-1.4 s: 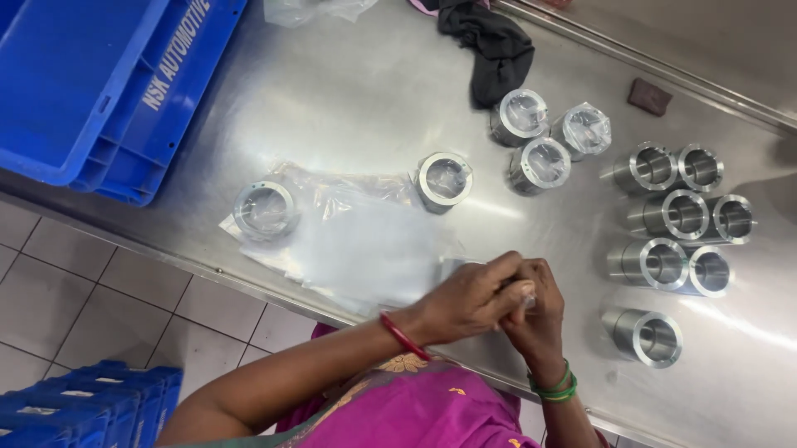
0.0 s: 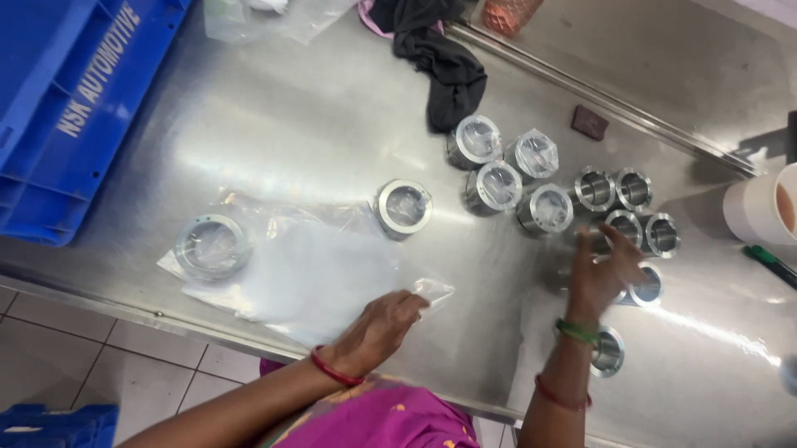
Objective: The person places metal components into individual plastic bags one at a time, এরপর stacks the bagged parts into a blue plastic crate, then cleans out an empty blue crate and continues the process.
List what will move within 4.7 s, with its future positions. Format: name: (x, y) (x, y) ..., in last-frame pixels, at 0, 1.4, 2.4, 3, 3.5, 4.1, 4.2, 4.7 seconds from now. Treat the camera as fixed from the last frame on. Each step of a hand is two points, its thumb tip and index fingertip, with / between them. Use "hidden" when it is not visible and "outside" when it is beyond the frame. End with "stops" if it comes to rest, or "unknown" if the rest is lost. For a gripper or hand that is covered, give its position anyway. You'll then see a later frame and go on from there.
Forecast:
metal sleeve: (603, 352) (441, 317) (487, 311) (462, 251) (471, 217) stops
metal sleeve: (602, 290) (602, 290) (602, 290) (602, 290) (605, 269) (458, 321) (441, 313) (453, 313)
clear plastic bag: (430, 295) (444, 319) (490, 313) (462, 252) (472, 215) stops
clear plastic bag: hidden hidden hidden (399, 277) (433, 295) (442, 298) (432, 301) (480, 313)
left hand: (413, 314)/(421, 305) (450, 311)/(438, 305) (486, 327)/(467, 285) (403, 319)/(404, 302) (434, 328)/(424, 312) (432, 297)/(424, 302) (421, 288)/(409, 290) (448, 332)/(461, 284)
right hand: (583, 233)/(605, 231) (474, 294)/(459, 279) (464, 329)/(491, 303) (463, 224)/(479, 218) (575, 256)/(632, 247) (458, 316)/(474, 274) (454, 293)/(467, 272) (452, 321)/(462, 294)

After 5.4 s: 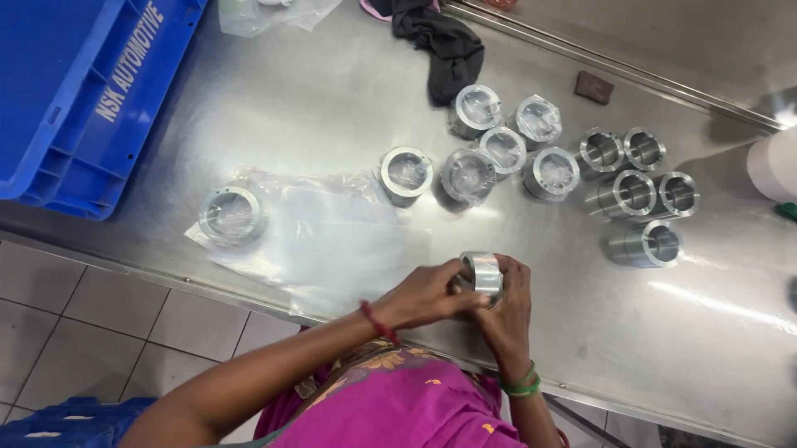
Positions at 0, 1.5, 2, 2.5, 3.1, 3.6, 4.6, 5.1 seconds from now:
metal sleeve: (481, 275) (516, 211) stops
metal sleeve: (649, 244) (442, 271) (462, 294) (519, 305) (566, 213) stops
metal sleeve: (625, 194) (625, 194) (625, 194) (625, 194) (625, 194) (630, 202) (410, 268) (443, 270)
clear plastic bag: (481, 275) (520, 210) stops
clear plastic bag: hidden (419, 260) (501, 307) (519, 306) (566, 210) stops
clear plastic bag: hidden hidden hidden hidden (384, 252) (432, 267) (432, 269) (469, 293)
left hand: (480, 305)/(466, 272) (430, 268)/(421, 265) (445, 313)/(459, 269) (516, 333)/(501, 296) (392, 287)/(395, 281) (438, 297)/(433, 293) (467, 284)/(453, 284) (425, 290)/(432, 263)
right hand: (456, 291)/(488, 261) (460, 275)/(471, 258) (471, 310)/(478, 296) (494, 321)/(529, 294) (601, 204)/(605, 211) (606, 202)/(633, 187) (432, 299)/(455, 262) (464, 295)/(466, 281)

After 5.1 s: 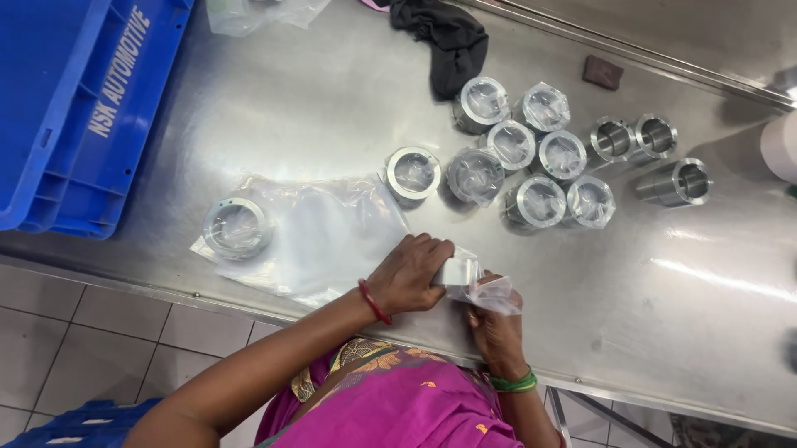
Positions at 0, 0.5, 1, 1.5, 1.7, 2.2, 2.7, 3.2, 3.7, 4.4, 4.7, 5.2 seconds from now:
metal sleeve: (473, 178) (473, 178) (473, 178) (473, 178) (473, 178) (473, 178) (473, 178) (473, 178) (473, 178) (473, 178) (473, 178) (465, 197)
metal sleeve: (536, 203) (536, 203) (536, 203) (536, 203) (536, 203) (536, 203) (536, 203) (536, 203) (536, 203) (536, 203) (536, 203) (507, 211)
metal sleeve: (458, 270) (510, 293) (581, 295) (630, 187) (614, 190) stops
metal sleeve: (608, 141) (608, 141) (608, 141) (608, 141) (626, 142) (623, 139) (444, 296) (373, 281) (455, 289) (515, 279) (530, 215) (529, 201)
clear plastic bag: (474, 175) (474, 175) (474, 175) (474, 175) (474, 175) (474, 175) (474, 175) (474, 175) (474, 175) (474, 175) (474, 175) (465, 197)
clear plastic bag: (539, 202) (539, 202) (539, 202) (539, 202) (539, 202) (539, 202) (539, 202) (539, 202) (539, 202) (539, 202) (539, 202) (508, 210)
clear plastic bag: (486, 291) (510, 293) (582, 296) (631, 187) (615, 190) stops
clear plastic bag: hidden (434, 250) (431, 263) (442, 269) (446, 273) (417, 284) (429, 286) (444, 274) (488, 290) (509, 271) (529, 215) (519, 203)
left hand: (437, 287)/(444, 260) (498, 302)/(487, 265) (450, 334)/(458, 291) (446, 304)/(440, 301) (450, 311)/(437, 303) (432, 279)/(424, 279) (424, 275)/(423, 283) (457, 274)/(449, 274) (435, 298)/(439, 261) (506, 287)/(502, 270) (486, 222)/(489, 169) (480, 243)/(480, 186)
right hand: (477, 290)/(479, 276) (504, 314)/(509, 294) (587, 271)/(586, 270) (634, 168)/(650, 168) (601, 144)/(648, 134) (631, 112)/(643, 102) (444, 281)/(450, 248) (438, 305)/(454, 255) (479, 296)/(485, 283) (501, 269)/(515, 253) (529, 197)/(539, 180) (486, 240)/(495, 185)

